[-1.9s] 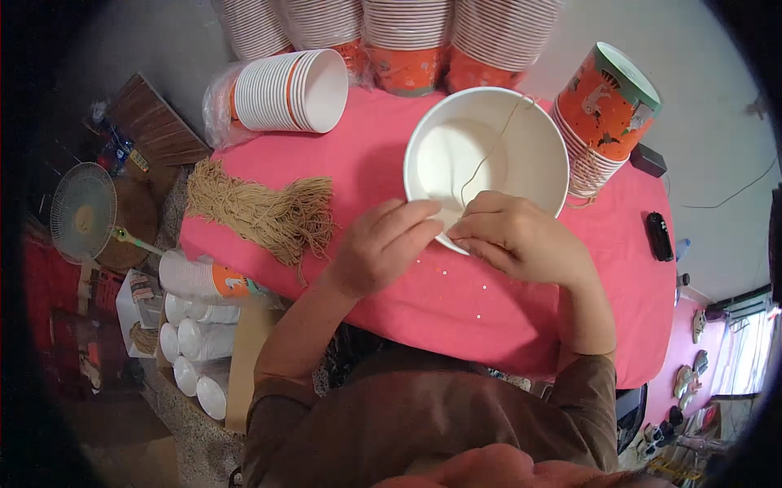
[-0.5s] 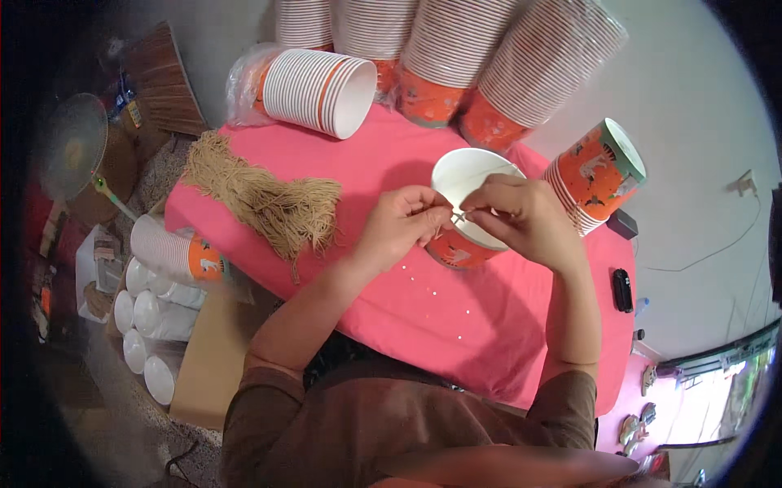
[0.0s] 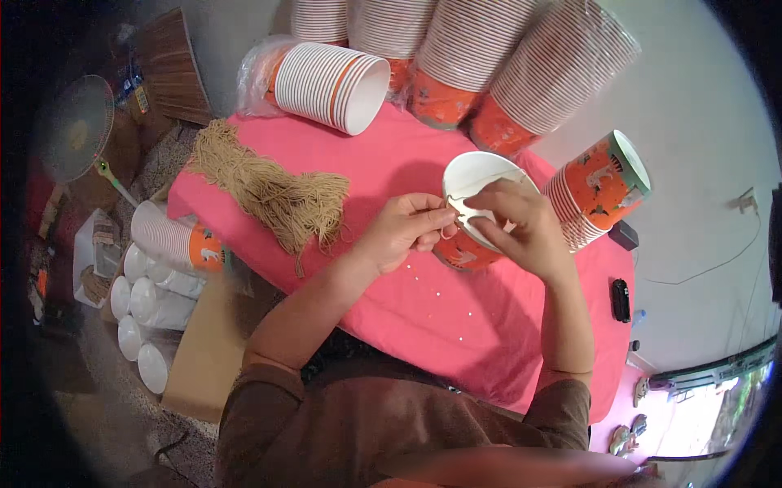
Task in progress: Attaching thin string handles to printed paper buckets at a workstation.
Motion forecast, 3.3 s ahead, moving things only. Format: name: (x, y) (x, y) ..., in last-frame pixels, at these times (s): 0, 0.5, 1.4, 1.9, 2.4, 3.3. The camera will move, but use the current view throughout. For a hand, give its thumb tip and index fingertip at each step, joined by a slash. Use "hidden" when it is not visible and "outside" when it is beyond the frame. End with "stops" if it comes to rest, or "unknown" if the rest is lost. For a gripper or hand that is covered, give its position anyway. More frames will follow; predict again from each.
thin tan string: (457, 211) (474, 212) (456, 216) (454, 212) (456, 218) (465, 206)
right hand: (483, 220)/(475, 203) (497, 214)/(505, 206) (463, 211)/(471, 216) (465, 209)/(468, 208) (468, 220)/(466, 212) (482, 198)/(481, 197)

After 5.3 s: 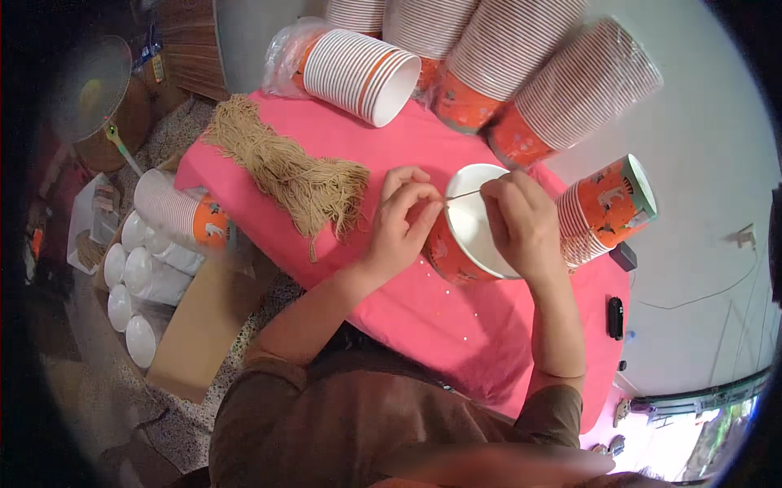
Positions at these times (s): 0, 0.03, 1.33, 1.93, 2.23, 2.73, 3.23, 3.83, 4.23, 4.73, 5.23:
orange printed paper bucket: (477, 227) (476, 228) (513, 256) (523, 253) (524, 244) (531, 231) (528, 229) (521, 230) (526, 229) (512, 225) (494, 232)
thin tan string: (464, 195) (466, 193) (511, 208) (531, 224) (528, 249) (514, 250) (549, 257) (541, 266) (545, 263) (517, 268) (518, 250)
left hand: (441, 206)/(436, 197) (437, 204)/(432, 196) (485, 216)/(489, 218) (482, 214)/(510, 199) (489, 220)/(506, 216) (494, 230)/(496, 220) (501, 255)/(505, 261) (490, 257)/(493, 266) (493, 246)/(500, 260) (479, 227)/(492, 222) (448, 210)/(457, 198)
right hand: (489, 204)/(492, 195) (493, 199)/(496, 191) (550, 196)/(543, 198) (558, 239)/(554, 221) (547, 275)/(547, 260) (504, 274)/(509, 266) (505, 288)/(510, 284) (486, 302)/(489, 294) (498, 291)/(502, 283) (526, 285)/(535, 281) (544, 297)/(564, 276)

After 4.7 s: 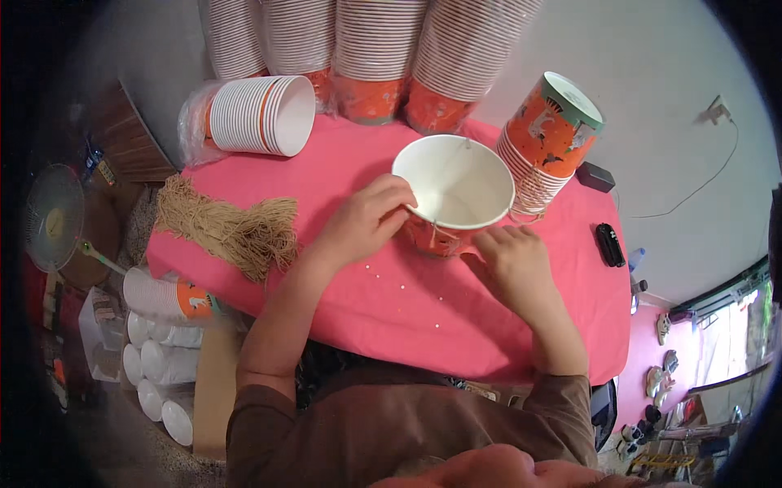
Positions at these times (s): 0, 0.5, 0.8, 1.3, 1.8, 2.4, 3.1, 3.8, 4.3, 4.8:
orange printed paper bucket: (451, 195) (432, 210) (422, 218) (492, 118) (599, 66) (563, 115) (560, 121) stops
thin tan string: (457, 240) (447, 222) (435, 194) hidden hidden (550, 156) hidden hidden hidden hidden
left hand: (402, 214)/(412, 204) (361, 211)/(363, 196) (355, 195)/(360, 179) (363, 207)/(368, 200) (374, 230)/(378, 225) (378, 236)/(381, 232) (377, 239)/(381, 234) (376, 237)/(380, 233) (379, 229)/(381, 223) (257, 126)/(250, 96)
right hand: (476, 253)/(483, 246) (496, 260)/(510, 230) (485, 278)/(487, 229) (587, 100)/(570, 106) (679, 56)/(667, 69) (620, 96)/(614, 111) (611, 105)/(603, 116) (617, 108)/(597, 126) (514, 213)/(522, 211) (281, 166)/(288, 140)

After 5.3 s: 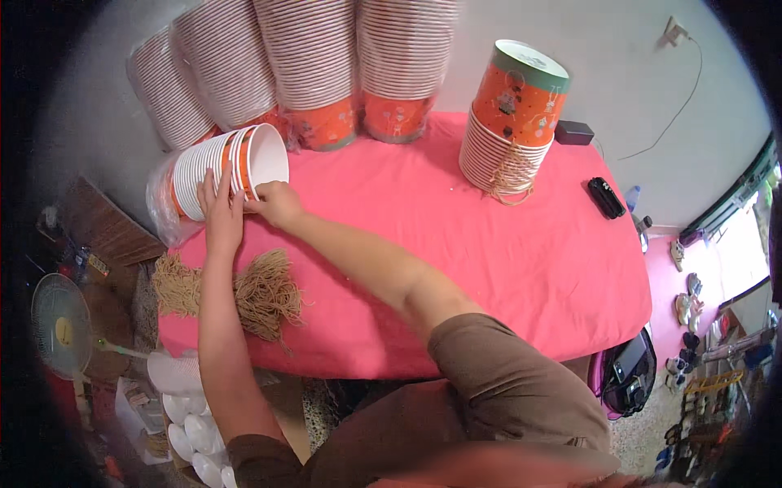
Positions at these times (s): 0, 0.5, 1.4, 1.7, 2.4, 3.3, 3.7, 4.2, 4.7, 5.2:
orange printed paper bucket: (262, 162) (344, 195) (419, 210) (423, 204) (374, 210) (413, 241) (403, 255) (404, 244) (411, 238) (414, 224)
thin tan string: hidden hidden (266, 292) (334, 310) hidden hidden hidden hidden hidden hidden
left hand: (239, 191)/(229, 162) (242, 205)/(226, 168) (312, 297)/(310, 296) (426, 315)/(421, 310) (327, 229)/(325, 222) (341, 190)/(344, 186) (317, 194)/(322, 191) (338, 202)/(334, 197) (346, 208)/(342, 204) (339, 205)/(340, 197)
right hand: (248, 204)/(258, 202) (369, 236)/(371, 223) (447, 244)/(430, 224) (468, 244)/(449, 220) (436, 237)/(419, 237) (465, 222)/(453, 217) (460, 213)/(447, 209) (449, 256)/(433, 245) (443, 263)/(435, 255) (432, 261)/(423, 251)

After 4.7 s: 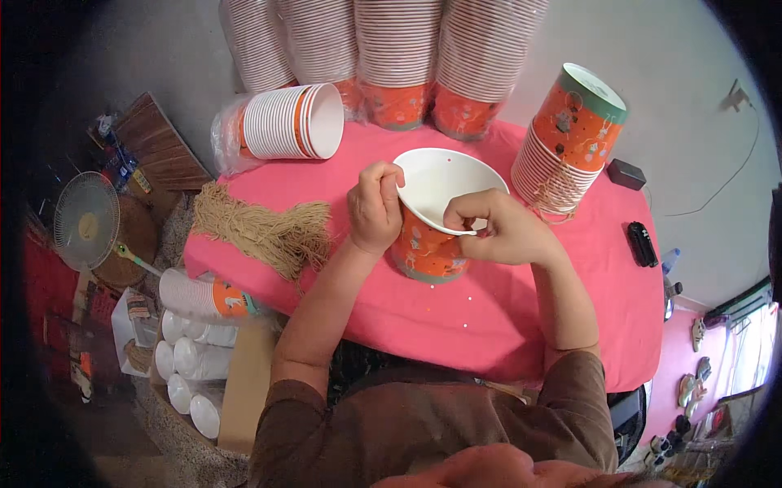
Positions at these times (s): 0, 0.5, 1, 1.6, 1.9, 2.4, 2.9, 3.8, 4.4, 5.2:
orange printed paper bucket: (445, 215) (451, 204) (448, 194) (448, 189) (449, 191) (446, 191) (432, 191) (433, 196) stops
thin tan string: hidden hidden (343, 250) (351, 250) (350, 253) (350, 257) (347, 254) (420, 244) (418, 239) (421, 236)
left hand: (394, 173)/(391, 169) (389, 170)/(391, 163) (418, 233)/(418, 228) (421, 242)/(420, 235) (435, 259)/(433, 252) (432, 256)/(432, 249) (429, 248)/(423, 243) (416, 248)/(415, 243) (415, 243)/(413, 243) (419, 244)/(407, 244)
right hand: (469, 246)/(463, 236) (459, 243)/(453, 231) (455, 235)/(448, 224) (432, 235)/(446, 226) (447, 241)/(446, 224) (458, 231)/(447, 218) (455, 232)/(450, 216) (446, 238)/(442, 222) (428, 225)/(428, 220) (429, 233)/(426, 234)

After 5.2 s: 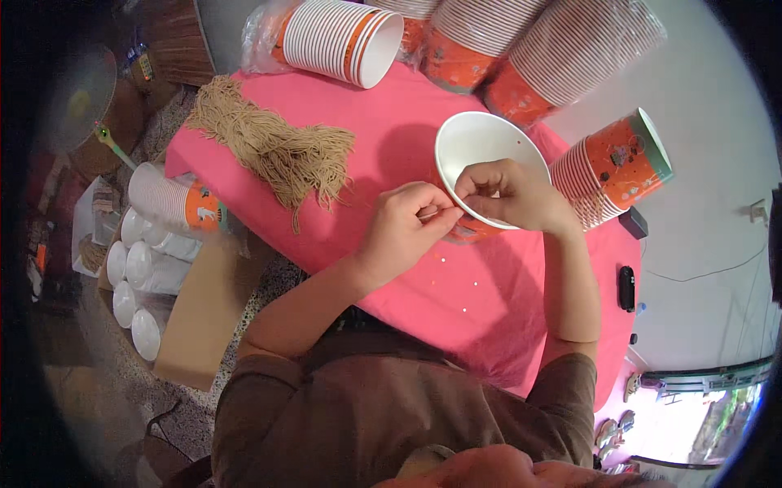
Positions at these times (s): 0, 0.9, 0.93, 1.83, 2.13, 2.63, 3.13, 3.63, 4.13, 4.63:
thin tan string: (459, 206) (439, 207) (435, 205) (434, 189) (437, 216) (483, 234) (436, 204) (448, 186) (456, 225) (451, 231)
left hand: (455, 213)/(442, 210) (438, 214)/(435, 205) (433, 215)/(430, 204) (392, 193)/(410, 185) (406, 181)/(413, 184) (445, 193)/(451, 190) (429, 178)/(438, 181) (428, 188)/(437, 190) (446, 197)/(446, 190) (434, 182)/(436, 178)
right hand: (469, 205)/(465, 205) (500, 198)/(494, 191) (510, 194)/(504, 185) (524, 216)/(523, 207) (510, 198)/(510, 200) (440, 177)/(438, 171) (459, 198)/(460, 181) (468, 184)/(469, 176) (459, 187)/(467, 185) (455, 184)/(465, 186)

